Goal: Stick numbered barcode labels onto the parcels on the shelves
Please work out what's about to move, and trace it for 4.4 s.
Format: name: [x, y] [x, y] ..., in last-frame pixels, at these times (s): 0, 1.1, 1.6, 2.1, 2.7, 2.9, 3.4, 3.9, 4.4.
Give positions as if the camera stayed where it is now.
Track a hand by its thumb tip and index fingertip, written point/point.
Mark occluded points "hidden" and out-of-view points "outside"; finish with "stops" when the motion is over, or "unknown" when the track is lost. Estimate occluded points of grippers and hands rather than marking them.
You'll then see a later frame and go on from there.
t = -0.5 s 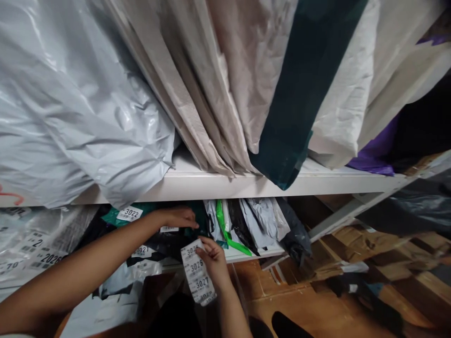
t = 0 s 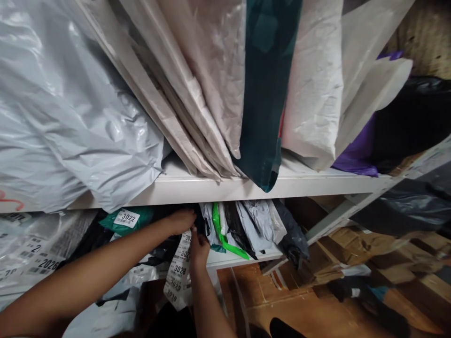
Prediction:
strip of numbered barcode labels: [180, 267] [194, 266] [200, 294] [201, 267] [197, 279] [214, 271] [231, 264] [212, 260] [213, 259]
barcode label 3030: hidden hidden [195, 325] [197, 279] hidden hidden hidden hidden hidden
left hand: [192, 225]/[193, 225] [204, 229]/[203, 231] [203, 227]/[215, 215] [214, 226]/[213, 230] [210, 227]/[212, 225] [215, 231]/[218, 227] unknown
right hand: [192, 228]/[189, 237] [206, 232]/[204, 242] [211, 262]/[209, 272] [212, 237]/[209, 246] [209, 247]/[208, 267] [225, 252]/[220, 256] [246, 244]/[242, 243] [226, 231]/[225, 242] [226, 232]/[225, 240]

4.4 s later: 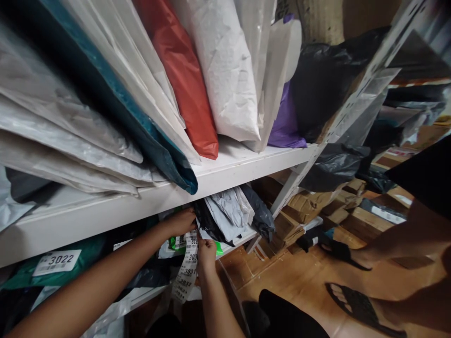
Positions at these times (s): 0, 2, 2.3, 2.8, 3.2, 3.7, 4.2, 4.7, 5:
strip of numbered barcode labels: [187, 267] [197, 268] [209, 269] [221, 269] [205, 276] [194, 267] [198, 262] [202, 256] [203, 258]
barcode label 3030: hidden hidden hidden hidden [203, 261] [198, 238] [199, 238] hidden hidden
barcode label 3032: hidden hidden hidden hidden hidden [195, 268] [200, 254] [204, 241] [205, 237]
barcode label 3033: hidden hidden hidden hidden hidden [193, 286] [198, 270] [202, 256] [204, 251]
left hand: [193, 224]/[197, 223] [195, 227]/[196, 227] [194, 221]/[196, 209] [197, 229]/[201, 237] [198, 234]/[201, 237] [198, 231]/[197, 231] [200, 227]/[207, 217] [208, 223]/[206, 223] [204, 221]/[206, 221]

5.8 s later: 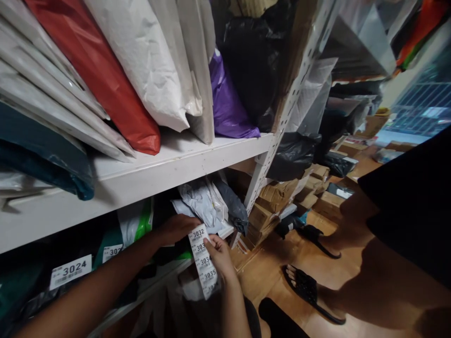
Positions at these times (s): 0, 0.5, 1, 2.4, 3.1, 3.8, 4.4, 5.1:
strip of numbered barcode labels: [204, 260] [203, 257] [226, 259] [207, 238] [201, 238] [207, 235] [208, 237] [207, 243]
barcode label 3033: [201, 249] [205, 244] [223, 242] [210, 214] [202, 215] [207, 211] [202, 211] [201, 217]
left hand: [198, 227]/[195, 235] [197, 225]/[198, 226] [203, 222]/[201, 212] unknown
right hand: [204, 241]/[204, 242] [207, 234]/[209, 244] [227, 242]/[228, 248] [205, 217]/[204, 221] [201, 219]/[198, 219] [207, 214]/[204, 216] [205, 212]/[205, 219] [204, 217]/[208, 224]

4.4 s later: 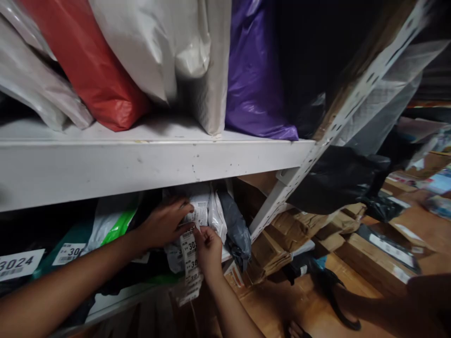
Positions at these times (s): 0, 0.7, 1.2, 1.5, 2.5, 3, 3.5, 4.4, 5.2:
strip of numbered barcode labels: [190, 265] [187, 272] [184, 268] [204, 306] [205, 260] [202, 256] [214, 256] [211, 258] [210, 257]
barcode label 3033: [187, 230] [183, 239] [185, 231] [188, 229] [198, 231] stops
small pale grey mailer bag: [187, 214] [186, 211] [191, 215] [192, 226] [190, 235] stops
left hand: [193, 223]/[189, 220] [191, 230]/[186, 232] [185, 222]/[187, 223] [188, 232]/[191, 216] [211, 224]/[216, 230] [213, 219]/[211, 217] [211, 217]/[217, 216] [220, 217]/[221, 225] [220, 220]/[214, 219]
right hand: [195, 228]/[194, 236] [192, 234]/[196, 245] [190, 244]/[196, 258] [187, 301]/[189, 289] [217, 229]/[211, 232] unknown

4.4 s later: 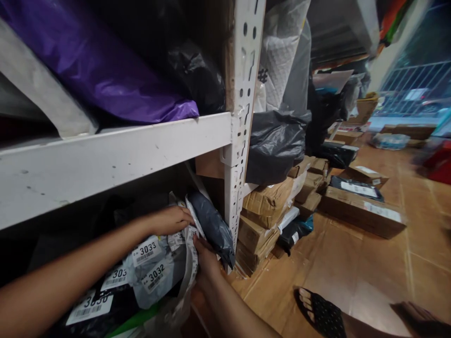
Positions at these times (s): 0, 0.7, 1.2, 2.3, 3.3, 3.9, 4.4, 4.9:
strip of numbered barcode labels: [189, 272] [190, 270] [209, 293] [194, 268] [195, 267] [195, 276] [232, 328] [229, 276]
left hand: [190, 224]/[195, 231] [193, 225]/[189, 226] [186, 222]/[193, 212] [189, 234]/[190, 234] [195, 228]/[191, 234] [195, 227]/[194, 226] [196, 229]/[194, 224] [210, 237]/[209, 242]
right hand: [192, 235]/[190, 235] [193, 231]/[189, 237] [190, 256]/[192, 263] [195, 239]/[194, 238] [201, 240]/[196, 241] unknown

